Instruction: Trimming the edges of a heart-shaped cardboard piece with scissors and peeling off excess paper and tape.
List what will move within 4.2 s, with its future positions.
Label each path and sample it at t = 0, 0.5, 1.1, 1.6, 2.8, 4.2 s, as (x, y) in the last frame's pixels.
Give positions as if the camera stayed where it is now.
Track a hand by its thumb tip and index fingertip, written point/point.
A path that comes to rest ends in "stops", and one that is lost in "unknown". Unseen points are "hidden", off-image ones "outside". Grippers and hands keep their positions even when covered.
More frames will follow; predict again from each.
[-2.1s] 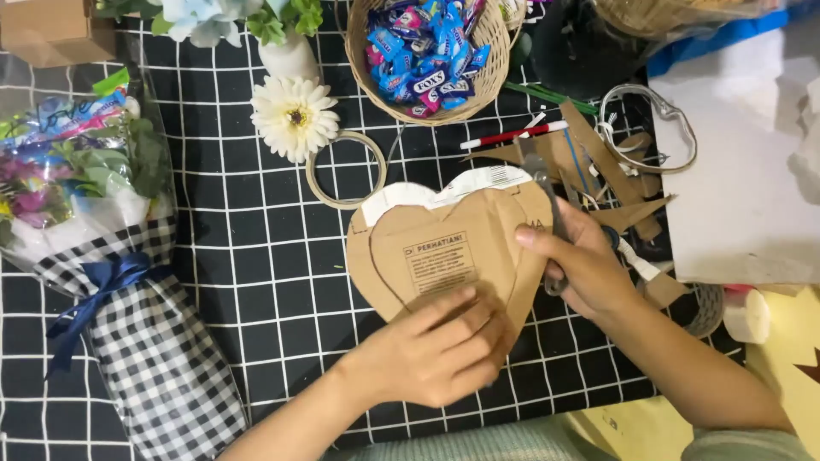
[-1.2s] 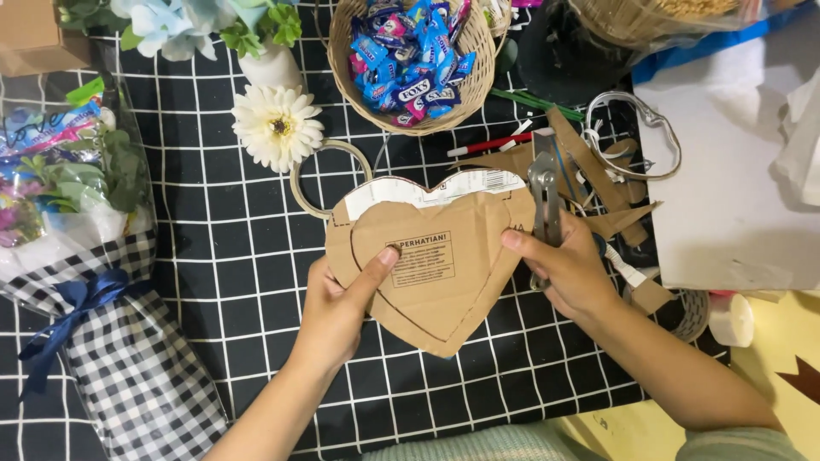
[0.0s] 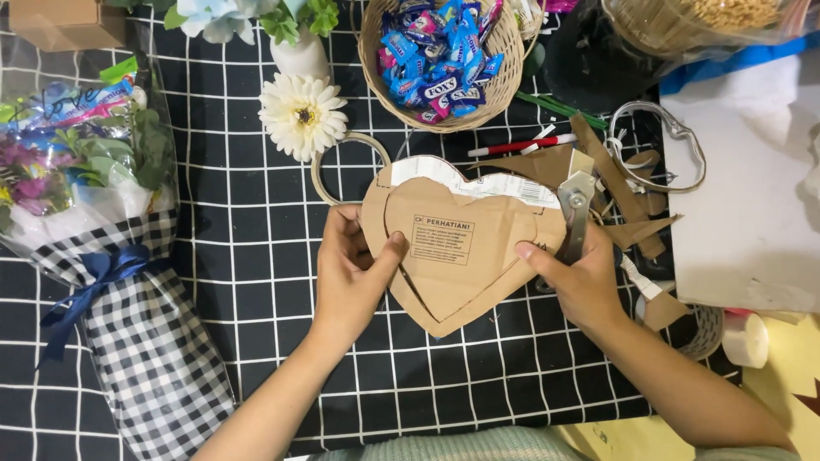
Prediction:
heart-shaped cardboard piece: (459, 243) (468, 245) (491, 248) (455, 287) (432, 327) (426, 333)
metal utility knife: (574, 211) (581, 205) (593, 190) (584, 199) (501, 273) (458, 301)
left hand: (399, 236)/(379, 221) (387, 220)/(391, 226) (407, 238)/(409, 233) (401, 254)/(401, 228) (434, 277)/(438, 265) (432, 281)/(440, 267)
right hand: (519, 238)/(542, 233) (528, 238)/(550, 236) (537, 225)/(555, 215) (561, 223)/(556, 215) (539, 277)/(521, 257) (528, 260)/(485, 268)

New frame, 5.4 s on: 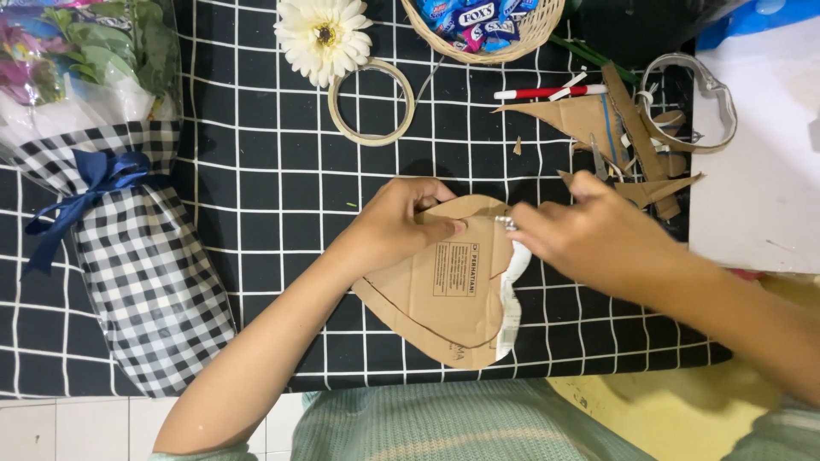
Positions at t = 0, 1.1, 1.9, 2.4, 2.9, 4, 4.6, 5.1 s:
heart-shaped cardboard piece: (448, 279) (492, 158) (481, 143) (464, 141) (463, 140) (499, 134) (551, 114) (525, 252)
metal utility knife: (523, 227) (615, 128) stops
left hand: (463, 225)/(460, 223) (416, 154)/(409, 159) (487, 213)/(482, 188) (483, 212)/(469, 186) (488, 234)/(472, 192) (502, 252)/(492, 210) (435, 193)/(457, 166) (443, 210)/(456, 198)
right hand: (517, 234)/(528, 226) (609, 184)/(547, 152) (496, 245)/(496, 216) (490, 248)/(490, 215) (492, 233)/(488, 214) (490, 232)/(489, 211) (631, 149)/(646, 122) (486, 230)/(465, 216)

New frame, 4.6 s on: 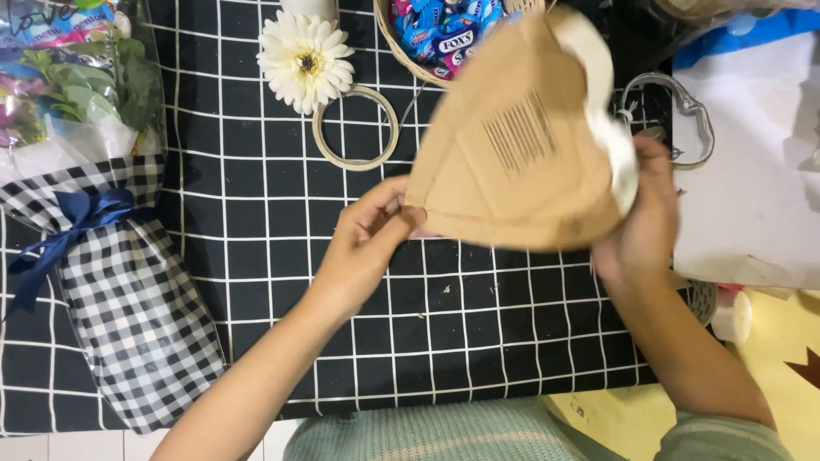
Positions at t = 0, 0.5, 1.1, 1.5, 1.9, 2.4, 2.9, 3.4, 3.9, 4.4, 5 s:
heart-shaped cardboard piece: (532, 138) (511, 272) (509, 273) (508, 272) (509, 274) (516, 281) (508, 274) (479, 279) (482, 284) (474, 286) (478, 246)
left hand: (419, 219)/(440, 192) (429, 232)/(442, 220) (428, 229)/(437, 218) (428, 226)/(434, 218) (430, 226)/(438, 220) (428, 221)/(438, 216) (470, 262)/(446, 199) (453, 252)/(437, 211) (459, 249)/(452, 215) (433, 213)/(424, 195) (459, 255)/(455, 216)
right hand: (612, 169)/(626, 143) (472, 252)/(451, 238) (469, 253)/(446, 235) (467, 254)/(445, 236) (466, 255)/(448, 240) (503, 228)/(503, 188) (507, 219)/(505, 188) (495, 231)/(504, 183) (492, 243)/(494, 207) (488, 255)/(492, 216) (528, 204)/(530, 188)

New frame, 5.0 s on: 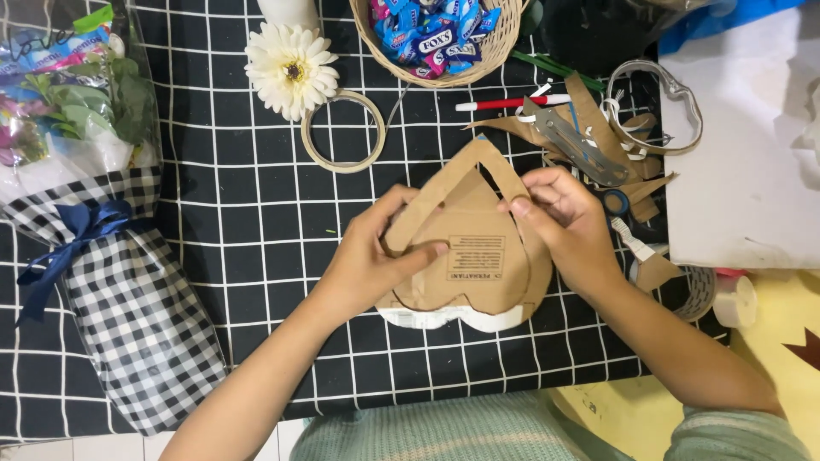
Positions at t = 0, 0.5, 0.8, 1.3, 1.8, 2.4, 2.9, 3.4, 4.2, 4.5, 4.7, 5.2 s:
heart-shaped cardboard piece: (468, 243) (453, 220) (444, 210) (448, 176) (453, 263) (454, 270) (423, 258) (424, 260) (441, 309) (423, 294) (418, 295) (422, 302)
black and blue handled scissors: (594, 197) (594, 197) (594, 197) (594, 197) (594, 197) (594, 197) (586, 196) (596, 192) (520, 259) (511, 254) (517, 256) (519, 273)
left hand: (447, 252)/(441, 215) (427, 228)/(414, 209) (419, 216)/(399, 199) (384, 183)/(375, 167) (435, 216)/(426, 201) (443, 229)/(432, 201) (404, 204)/(400, 186) (405, 207)/(405, 188) (440, 270)/(420, 232) (432, 265)/(422, 227) (433, 257)/(434, 213) (432, 264)/(440, 206)
right hand: (516, 200)/(518, 184) (500, 235)/(503, 193) (497, 247)/(502, 210) (502, 248)/(502, 214) (480, 235)/(485, 186) (479, 229)/(475, 198) (607, 218)/(612, 206) (614, 221)/(615, 196) (519, 301)/(510, 268) (519, 303)/(517, 270) (518, 300)/(520, 265) (501, 313)/(504, 279)

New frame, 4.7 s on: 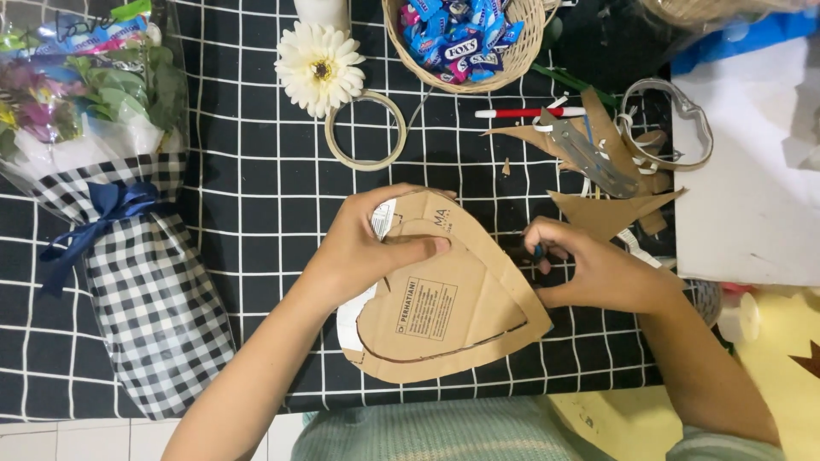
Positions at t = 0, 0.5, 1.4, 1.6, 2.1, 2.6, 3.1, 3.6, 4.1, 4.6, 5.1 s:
heart-shaped cardboard piece: (437, 289) (441, 297) (443, 303) (439, 300) (438, 300) (445, 308) (445, 313) (444, 311) (437, 314) (449, 302) (449, 318)
black and blue handled scissors: (528, 260) (530, 277) (530, 285) (530, 286) (528, 288) (529, 290) (532, 290) (531, 291) (528, 292) (537, 284) (536, 290)
left hand: (453, 253)/(455, 211) (452, 259)/(462, 203) (452, 264)/(466, 208) (452, 265)/(466, 207) (453, 263)/(467, 205) (460, 270)/(473, 208) (459, 286)/(479, 222) (460, 285)/(480, 218) (458, 293)/(484, 222) (461, 253)/(463, 241) (466, 268)/(460, 263)
right hand: (528, 304)/(530, 269) (511, 315)/(515, 282) (499, 316)/(492, 275) (500, 313)/(495, 275) (493, 313)/(483, 274) (492, 309)/(482, 282) (492, 322)/(478, 289) (494, 321)/(480, 292) (496, 321)/(483, 296) (501, 308)/(490, 288) (502, 319)/(499, 301)

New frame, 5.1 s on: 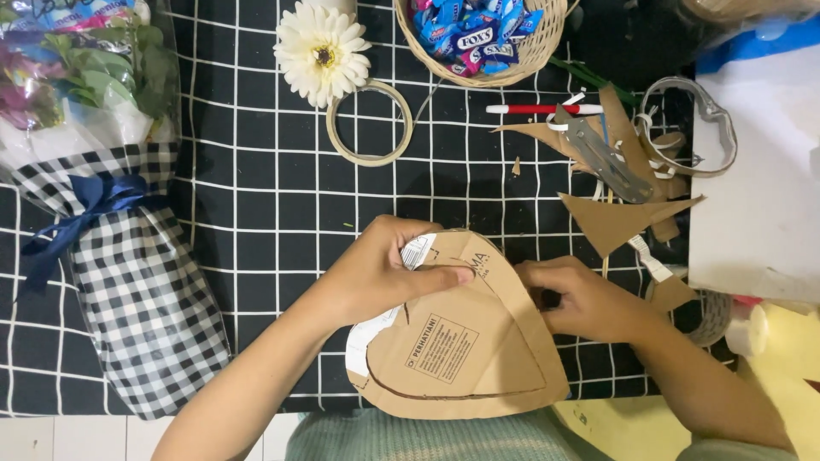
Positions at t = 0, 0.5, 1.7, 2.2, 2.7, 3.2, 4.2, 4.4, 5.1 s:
heart-shaped cardboard piece: (454, 329) (453, 339) (459, 321) (452, 337) (444, 346) (454, 343) (447, 354) (447, 355) (443, 350)
left hand: (473, 277)/(467, 271) (471, 291)/(463, 287) (472, 268)/(460, 270) (458, 278)/(454, 277) (471, 290)/(459, 293) (469, 286)/(463, 287) (473, 298)/(471, 298) stops
right hand: (507, 326)/(504, 307) (512, 333)/(518, 318) (515, 323)/(511, 304) (519, 334)/(522, 320) (513, 335)/(513, 312) (512, 329)/(495, 288) (537, 316)/(508, 295) (541, 320)/(514, 304) (525, 326)/(534, 321)

